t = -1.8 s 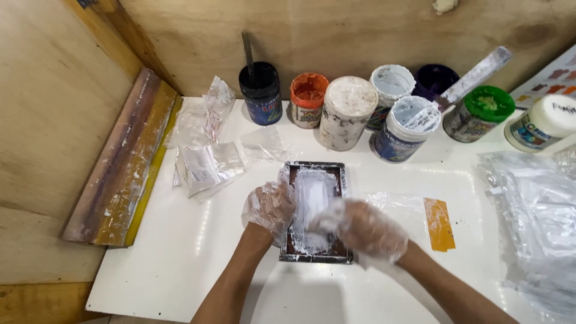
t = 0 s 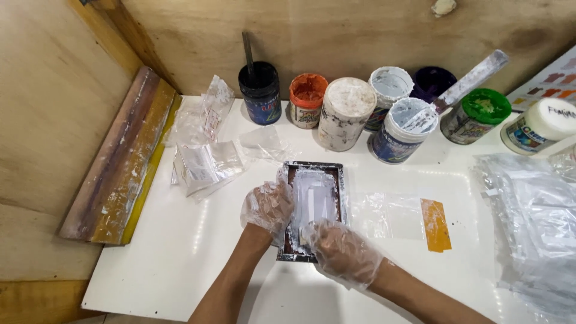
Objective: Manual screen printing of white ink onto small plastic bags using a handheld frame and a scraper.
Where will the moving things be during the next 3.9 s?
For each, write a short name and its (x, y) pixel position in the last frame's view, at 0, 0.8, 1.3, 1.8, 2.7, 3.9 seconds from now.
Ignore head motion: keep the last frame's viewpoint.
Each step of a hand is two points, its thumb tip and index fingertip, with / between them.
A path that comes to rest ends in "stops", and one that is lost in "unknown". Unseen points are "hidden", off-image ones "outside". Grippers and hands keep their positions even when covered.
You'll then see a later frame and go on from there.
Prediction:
small screen printing frame: (312, 212) (312, 208) (316, 210) (313, 209) (265, 175) (351, 208)
small ink scraper: (307, 236) (309, 223) (367, 169) (368, 169) (369, 171) (392, 169)
left hand: (280, 205)/(280, 174) (285, 191)/(281, 183) (293, 189)/(283, 197) (293, 192)/(280, 184) (242, 166)/(237, 163) (319, 190)/(313, 179)
right hand: (322, 238)/(309, 228) (318, 226)/(322, 233) (372, 160)/(369, 164) (374, 158)/(374, 166) (372, 160)/(373, 168) (400, 159)/(396, 161)

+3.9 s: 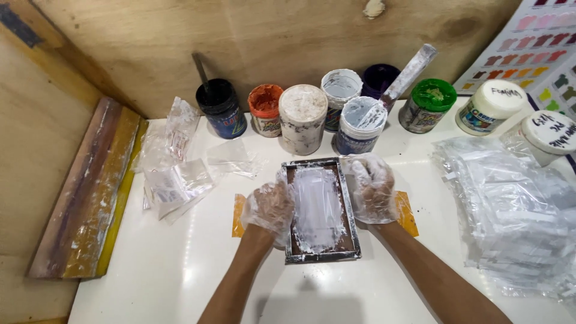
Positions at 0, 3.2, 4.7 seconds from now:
small ink scraper: (347, 167) (327, 192) (321, 215)
left hand: (286, 196)/(279, 186) (262, 204)/(271, 184) (284, 193)/(282, 192)
right hand: (353, 157)/(350, 159) (319, 198)/(312, 195) (334, 190)/(337, 202)

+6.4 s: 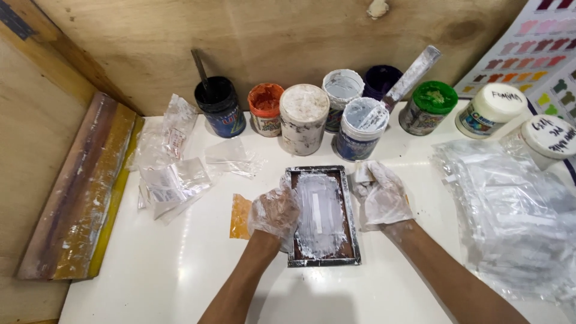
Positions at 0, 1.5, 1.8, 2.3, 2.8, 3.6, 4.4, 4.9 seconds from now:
small screen printing frame: (321, 216) (272, 190) (308, 205) (360, 218) (363, 219) (353, 217) (354, 214) (358, 219)
small ink scraper: (363, 176) (388, 169) (399, 162) (399, 162) (400, 163) (402, 161) (397, 166) (371, 183)
left hand: (295, 215)/(289, 200) (247, 176)/(242, 178) (282, 186)/(275, 186) (334, 203)/(324, 198) (336, 208)/(328, 206) (331, 199)/(322, 200) (328, 216)/(322, 200) (330, 206)/(320, 204)
right hand: (371, 166)/(368, 164) (399, 157)/(399, 160) (415, 156)/(412, 158) (418, 153)/(417, 159) (407, 157)/(409, 156) (417, 153)/(419, 157) (399, 155)/(400, 162) (363, 179)/(361, 181)

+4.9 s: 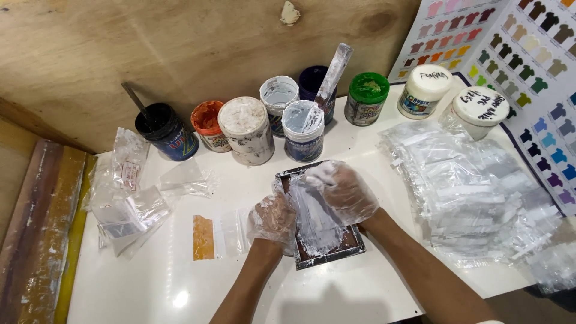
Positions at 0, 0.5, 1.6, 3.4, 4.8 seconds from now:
small ink scraper: (314, 179) (306, 184) (300, 184) (319, 198) (321, 214)
left hand: (290, 206)/(282, 206) (288, 208)/(282, 212) (286, 206)/(283, 210) (285, 201)/(280, 196) (297, 229)/(279, 192)
right hand: (304, 177)/(306, 178) (310, 199)/(312, 190) (302, 191)/(297, 195) (322, 204)/(326, 211) (318, 216)/(313, 226)

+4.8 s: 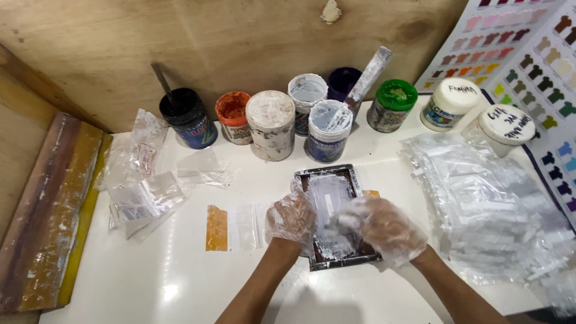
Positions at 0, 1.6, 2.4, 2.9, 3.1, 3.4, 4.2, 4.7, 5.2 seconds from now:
small ink scraper: (343, 220) (344, 209) (330, 198) (338, 223) (339, 231) (345, 235) (339, 197) (336, 211) (345, 240)
left hand: (313, 232)/(298, 193) (312, 226)/(297, 192) (310, 212)/(298, 199) (311, 212)/(301, 203) (312, 217)/(299, 190) (313, 218)/(299, 194) (309, 206)/(301, 200) (306, 207)/(299, 196) (312, 213)/(302, 198)
right hand: (340, 221)/(333, 231) (378, 259)/(363, 202) (345, 197)/(328, 183) (354, 212)/(339, 209) (354, 225)/(345, 230) (348, 235)/(338, 243) (365, 194)/(358, 200) (347, 222)/(352, 227) (354, 238)/(350, 248)

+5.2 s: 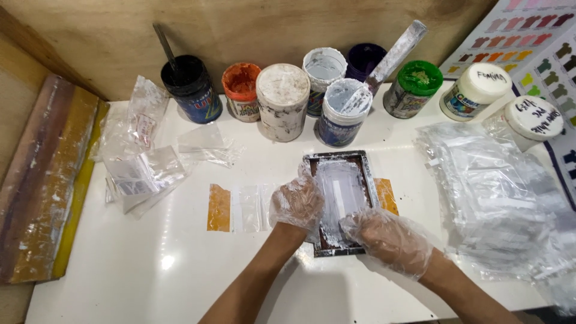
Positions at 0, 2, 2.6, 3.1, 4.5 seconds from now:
small ink scraper: (348, 226) (354, 192) (341, 168) (330, 172) (354, 222)
left hand: (314, 197)/(304, 181) (281, 199)/(275, 186) (313, 196)/(305, 185) (314, 198)/(304, 184) (311, 193)/(306, 186)
right hand: (358, 225)/(353, 235) (365, 194)/(351, 190) (342, 183)/(336, 187) (333, 188)/(333, 196) (367, 219)/(357, 226)

